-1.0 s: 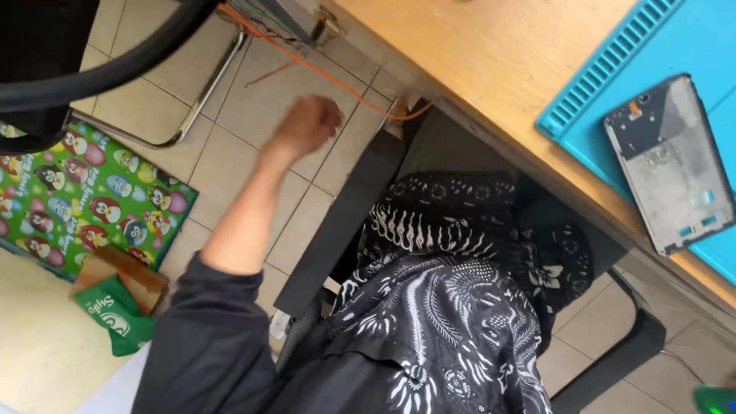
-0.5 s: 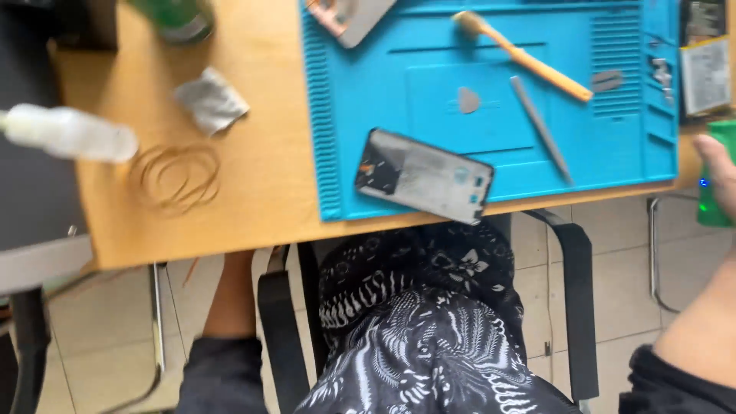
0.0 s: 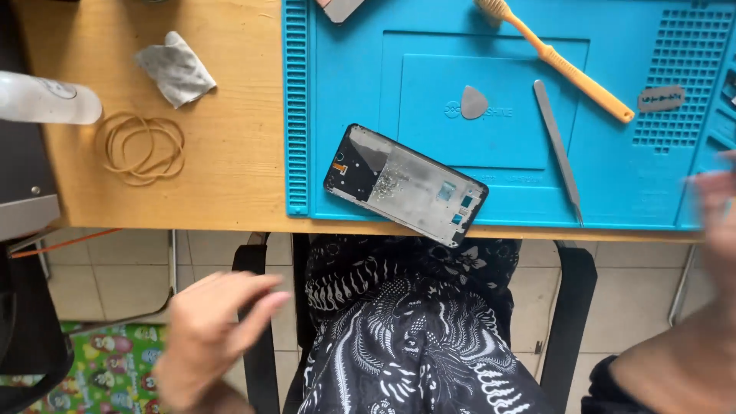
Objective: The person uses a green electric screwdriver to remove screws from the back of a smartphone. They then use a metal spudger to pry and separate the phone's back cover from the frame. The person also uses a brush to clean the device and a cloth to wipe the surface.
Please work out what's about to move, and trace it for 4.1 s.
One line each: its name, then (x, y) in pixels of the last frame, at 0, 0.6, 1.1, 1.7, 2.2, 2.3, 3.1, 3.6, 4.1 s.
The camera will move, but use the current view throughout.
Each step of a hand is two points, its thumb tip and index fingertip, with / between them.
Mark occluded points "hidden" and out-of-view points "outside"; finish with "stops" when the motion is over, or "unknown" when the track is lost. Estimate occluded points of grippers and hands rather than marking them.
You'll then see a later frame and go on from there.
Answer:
black and silver smartphone frame: (405, 185) (413, 190) (409, 184) (406, 183) (408, 184) (407, 183) (417, 178) stops
long metal tweezers: (558, 149) (680, 193) (569, 190) (531, 184) (515, 193) (526, 188) (542, 278) (551, 307) (551, 193)
left hand: (286, 298)/(279, 282) (442, 212)/(443, 202) (433, 219)/(438, 191) (426, 201)/(436, 192) (426, 201)/(436, 192) (425, 200)/(434, 191) (440, 237)/(442, 244) (449, 255)/(444, 255) (438, 221)/(425, 171)

